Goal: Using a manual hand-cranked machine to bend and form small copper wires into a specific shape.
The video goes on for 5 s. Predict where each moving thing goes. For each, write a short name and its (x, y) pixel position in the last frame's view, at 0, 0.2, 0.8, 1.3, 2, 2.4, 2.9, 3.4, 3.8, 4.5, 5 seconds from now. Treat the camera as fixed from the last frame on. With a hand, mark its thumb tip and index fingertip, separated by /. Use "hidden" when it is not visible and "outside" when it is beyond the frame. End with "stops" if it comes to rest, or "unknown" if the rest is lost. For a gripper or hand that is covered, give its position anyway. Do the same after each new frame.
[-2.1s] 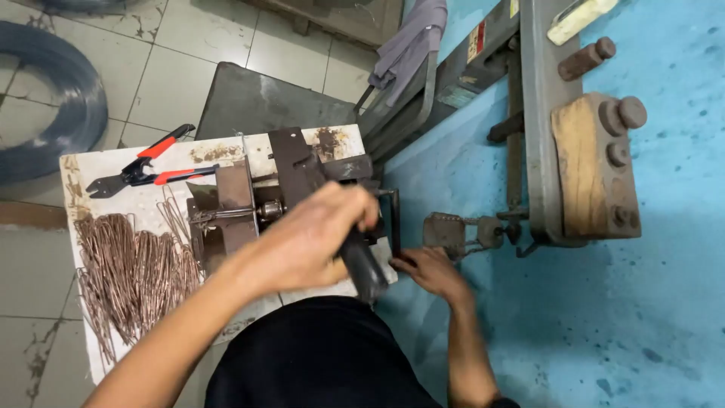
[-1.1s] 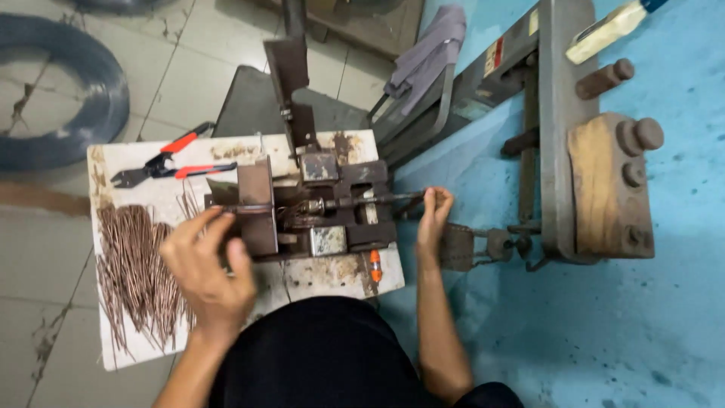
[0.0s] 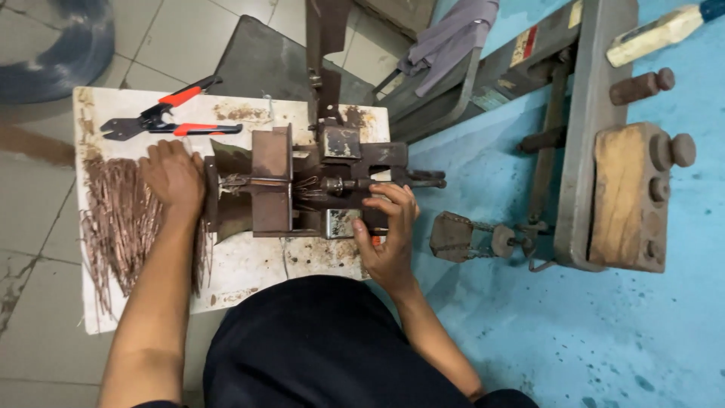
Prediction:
U-shaped copper wire: hidden hidden hidden (153, 157) (287, 198) (294, 190) (286, 183) (285, 183) (282, 186) (294, 189) (291, 182)
left hand: (196, 156)/(178, 153) (187, 155)/(175, 152) (190, 158)/(179, 158) (160, 147)/(156, 152) (261, 178)/(243, 168) (282, 183)/(270, 174) (265, 184)/(276, 185) (261, 192)/(268, 190) (285, 205)/(293, 190) (317, 207)/(294, 186) (279, 229)/(296, 182)
right hand: (356, 220)/(365, 206) (369, 218)/(379, 205) (363, 213)/(367, 202) (366, 217)/(371, 207) (313, 228)/(323, 202) (327, 198)/(326, 188) (326, 185)/(323, 182) (317, 182)/(315, 185) (317, 188)/(315, 172) (309, 251)/(320, 234) (430, 179)/(438, 166)

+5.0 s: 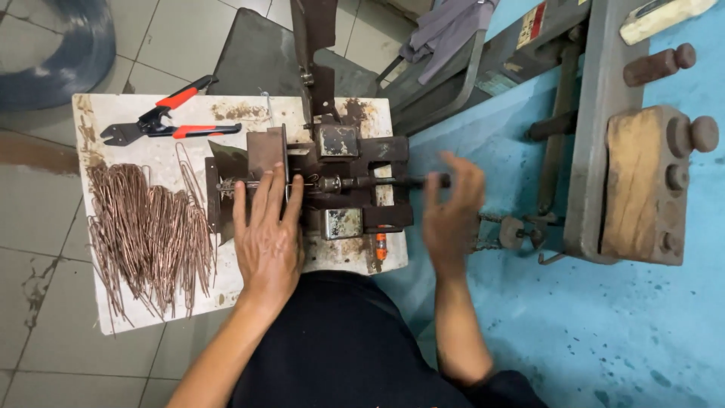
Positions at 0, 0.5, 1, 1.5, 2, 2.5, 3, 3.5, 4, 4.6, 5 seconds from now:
hinged steel clamp lever with handle: (316, 20) (316, 20) (316, 20) (316, 20) (316, 20) (316, 20) (316, 20) (316, 20) (378, 122) (346, 196) (343, 193)
metal hand crank: (435, 180) (426, 179) (426, 182) (425, 183) (449, 213) (455, 163) (476, 188) (484, 183) (486, 170) (445, 130) (416, 185)
left hand: (283, 230)/(297, 182) (280, 224)/(299, 178) (292, 214)/(298, 178) (277, 226)/(290, 167) (277, 225)/(290, 168) (276, 220)/(296, 169) (290, 217)/(291, 167) (318, 23)/outside (455, 105)/(457, 113) (360, 290)/(404, 273) (361, 300)/(401, 267)
right hand: (433, 173)/(442, 158) (448, 172)/(419, 163) (444, 169)/(413, 166) (415, 196)/(418, 186) (445, 231)/(460, 222) (463, 151)/(459, 140) (492, 213)/(486, 174) (492, 188)/(492, 166) (509, 132)/(509, 132) (466, 92)/(467, 76) (411, 196)/(403, 196)

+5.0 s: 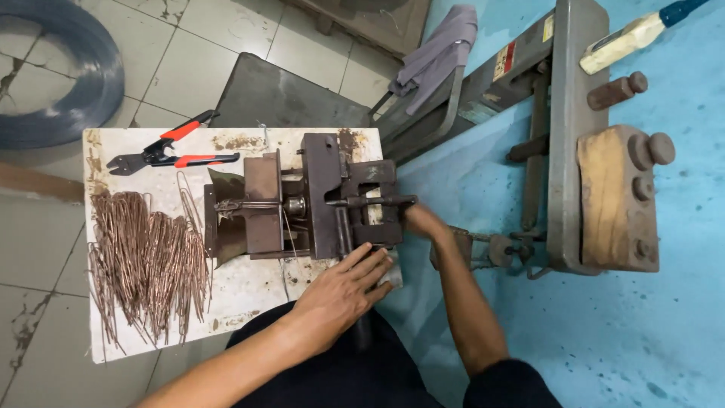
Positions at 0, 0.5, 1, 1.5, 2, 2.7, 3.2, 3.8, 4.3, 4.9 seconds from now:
metal hand crank: (409, 209) (451, 186) (404, 213) (448, 200) (402, 192) (449, 194) (405, 189) (447, 177) (411, 202) (446, 176)
left hand: (356, 317)/(394, 284) (367, 312)/(387, 287) (365, 304)/(384, 278) (362, 309)/(383, 280) (341, 328)/(392, 290) (391, 315)/(354, 315) (394, 306)/(353, 318) (395, 307)/(355, 319) (391, 299)/(359, 313) (392, 297)/(361, 312)
right hand: (406, 220)/(398, 220) (497, 189)/(487, 170) (396, 249)/(388, 243) (498, 216)/(486, 210) (387, 190)/(392, 196) (501, 202)/(489, 184) (397, 177)/(387, 177) (489, 170)/(483, 153) (402, 201)/(399, 208) (487, 173)/(481, 151)

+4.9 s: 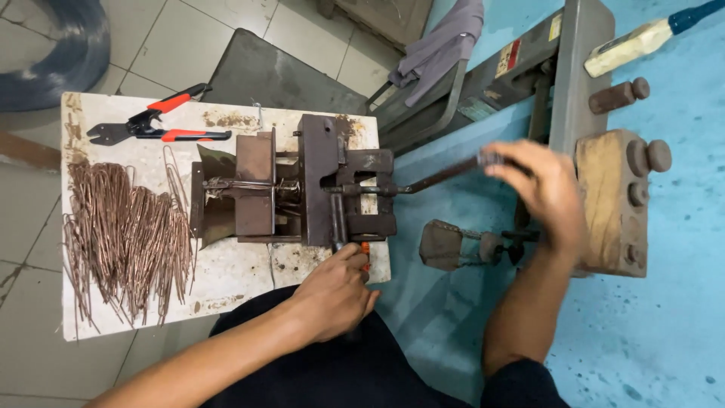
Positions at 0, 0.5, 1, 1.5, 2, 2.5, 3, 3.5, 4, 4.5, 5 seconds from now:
hinged steel clamp lever with handle: (334, 203) (333, 200) (335, 201) (336, 201) (335, 200) (358, 118) (322, 42) (315, 31) stops
metal hand crank: (446, 173) (401, 171) (402, 211) (416, 232) (417, 234) (414, 190) (416, 211) (423, 193) (419, 199) stops
left hand: (383, 292)/(350, 306) (381, 287)/(346, 302) (383, 290)/(344, 304) (382, 292)/(344, 309) (374, 342)/(355, 318) (387, 103)/(401, 67) outside (312, 49)/outside (255, 213)/(245, 180) (260, 226)/(267, 179) (270, 214)/(276, 179)
right hand: (487, 172)/(483, 149) (392, 149)/(383, 138) (392, 253)/(382, 243) (433, 289)/(420, 272) (433, 296)/(424, 275) (421, 204)/(400, 182) (435, 191)/(415, 206) (435, 190)/(425, 180) (352, 204)/(347, 188) (292, 220)/(293, 199) (297, 220)/(287, 182)

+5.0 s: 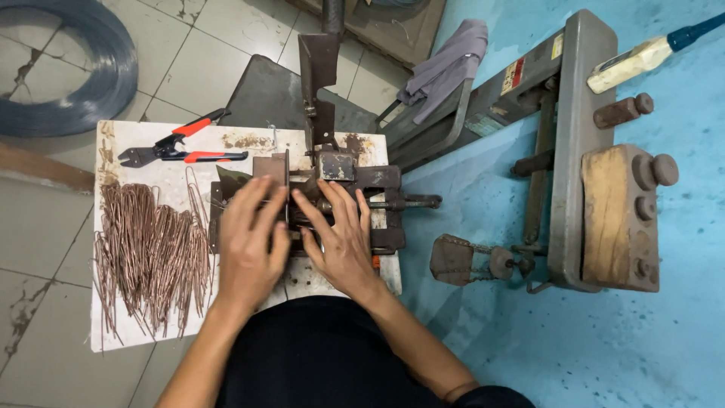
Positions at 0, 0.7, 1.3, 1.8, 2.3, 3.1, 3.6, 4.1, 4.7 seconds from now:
U-shaped copper wire: hidden hidden hidden (168, 186) (278, 182) (307, 197) (296, 203) stops
left hand: (279, 223)/(285, 190) (184, 226)/(188, 217) (200, 207)/(190, 209) (155, 177)/(153, 177) (256, 188)/(254, 184) (204, 211)/(211, 208) (183, 196)/(191, 176) (261, 206)/(264, 200) (255, 206)/(262, 204)
right hand: (305, 229)/(295, 193) (307, 230)/(282, 206) (304, 227)/(281, 203) (305, 227)/(285, 202) (314, 234)/(314, 190) (338, 210)/(333, 205) (331, 209)/(327, 206) (320, 204)/(317, 203) (326, 207)/(323, 199)

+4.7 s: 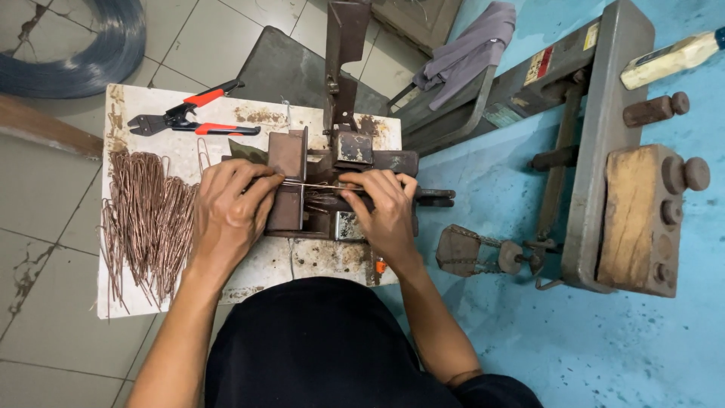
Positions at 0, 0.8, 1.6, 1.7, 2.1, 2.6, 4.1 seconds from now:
U-shaped copper wire: (312, 185) (308, 184) (316, 184) (320, 182) (335, 191) (320, 181) (312, 190)
left hand: (270, 186)/(277, 184) (273, 192)/(284, 190) (278, 193)/(285, 188) (278, 190)/(285, 187) (298, 202)/(305, 190) (280, 186)/(287, 185) (320, 202)/(308, 164)
right hand: (343, 191)/(341, 183) (342, 187)/(340, 187) (357, 185)/(352, 186) (363, 183)/(354, 182) (381, 188)/(373, 185) (365, 184)/(358, 182) (313, 263)/(321, 230)

